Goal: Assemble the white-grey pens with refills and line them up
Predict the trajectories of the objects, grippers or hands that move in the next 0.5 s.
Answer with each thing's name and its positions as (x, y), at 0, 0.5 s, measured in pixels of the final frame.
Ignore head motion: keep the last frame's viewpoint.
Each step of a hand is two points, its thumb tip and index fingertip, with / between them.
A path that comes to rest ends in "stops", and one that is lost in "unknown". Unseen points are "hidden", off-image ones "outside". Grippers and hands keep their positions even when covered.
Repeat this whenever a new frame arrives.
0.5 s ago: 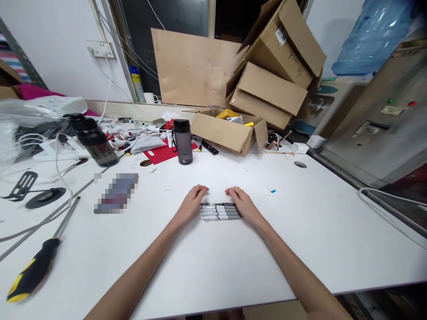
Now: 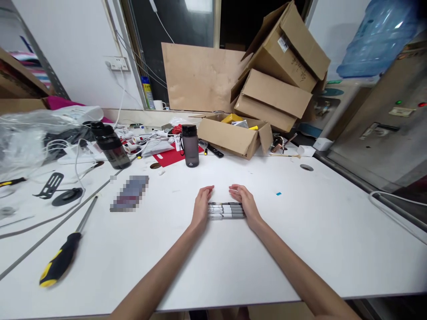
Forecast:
bunch of white-grey pens: (225, 211) (225, 184)
left hand: (209, 190)/(214, 188) (211, 169)/(215, 168)
right hand: (238, 188)/(232, 188) (234, 167)/(231, 168)

